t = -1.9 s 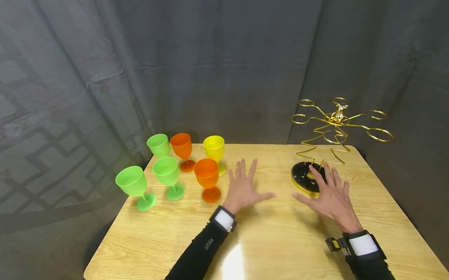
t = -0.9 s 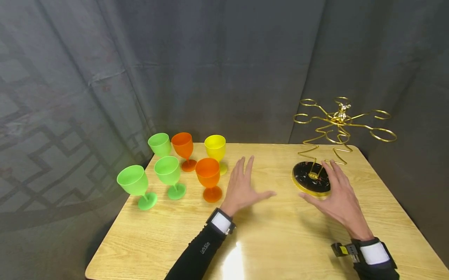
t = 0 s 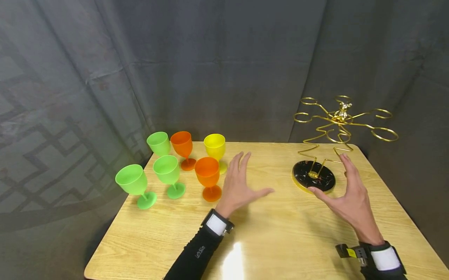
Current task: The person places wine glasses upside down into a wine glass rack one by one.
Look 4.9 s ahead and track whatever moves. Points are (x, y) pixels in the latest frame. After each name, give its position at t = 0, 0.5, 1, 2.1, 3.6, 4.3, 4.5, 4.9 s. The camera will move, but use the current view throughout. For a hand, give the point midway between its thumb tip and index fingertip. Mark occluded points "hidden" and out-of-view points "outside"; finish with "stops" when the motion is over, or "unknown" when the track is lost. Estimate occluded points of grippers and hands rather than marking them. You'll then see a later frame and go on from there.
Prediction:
left hand: (265, 171) (261, 169) (250, 166) (224, 164) (211, 167) (213, 167) stops
right hand: (333, 175) (341, 172) (349, 166) (354, 151) (347, 140) stops

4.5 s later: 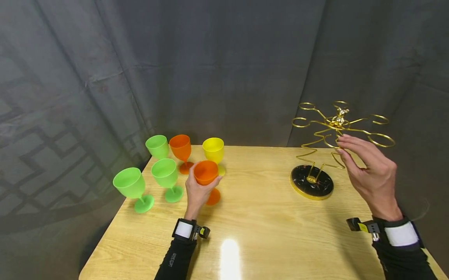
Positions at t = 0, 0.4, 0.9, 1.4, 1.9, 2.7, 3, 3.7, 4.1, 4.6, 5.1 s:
orange plastic wine glass: (208, 180) (209, 180) (213, 180) (220, 180) (228, 179) (238, 176) (241, 176) (250, 177) (254, 176) (258, 173) (258, 170)
left hand: (212, 171) (213, 171) (218, 171) (224, 171) (232, 168) (242, 166) (245, 165) (252, 162) (254, 160) (256, 157) (255, 155)
right hand: (345, 146) (344, 146) (343, 146) (342, 147) (341, 146) (338, 145) (336, 145) (333, 146) (330, 145) stops

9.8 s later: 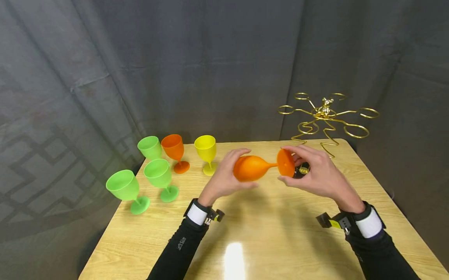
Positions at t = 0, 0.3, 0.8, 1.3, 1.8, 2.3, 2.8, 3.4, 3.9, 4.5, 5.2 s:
orange plastic wine glass: (259, 166) (260, 169) (261, 169) (256, 165) (258, 160) (265, 158) (270, 155) (280, 150) (288, 146) (297, 144) (303, 146)
left hand: (257, 168) (258, 172) (258, 174) (257, 170) (259, 164) (265, 162) (270, 158) (279, 153) (286, 148) (296, 147) (303, 148)
right hand: (286, 165) (286, 166) (284, 163) (288, 158) (282, 163) (276, 163) (281, 159) (290, 154) (298, 150) (308, 148) (315, 151)

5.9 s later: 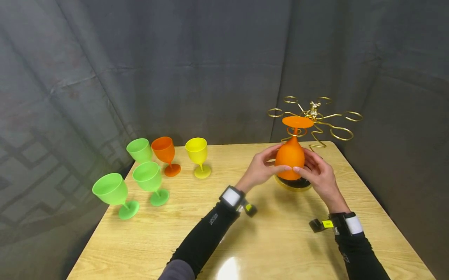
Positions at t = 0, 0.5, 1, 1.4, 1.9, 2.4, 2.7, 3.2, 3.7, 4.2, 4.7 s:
left hand: (291, 156) (290, 158) (289, 159) (286, 159) (269, 161) (246, 160) (230, 158) (204, 158) (184, 156) (158, 159) (149, 166)
right hand: (302, 158) (300, 161) (298, 161) (302, 161) (321, 158) (341, 151) (350, 148) (350, 141) (351, 137) (352, 137) unknown

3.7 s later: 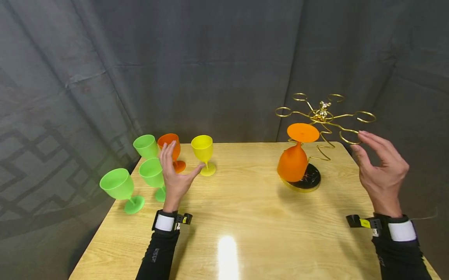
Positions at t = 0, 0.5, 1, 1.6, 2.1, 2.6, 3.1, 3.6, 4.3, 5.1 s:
green plastic wine glass: (154, 177) (154, 177) (154, 177) (156, 176) (156, 185) (161, 183) (169, 183) (178, 184) (190, 184) (206, 182)
left hand: (190, 154) (164, 155) (155, 162) (155, 166) (153, 172) (157, 172) (165, 172) (173, 173) (183, 172) (194, 168)

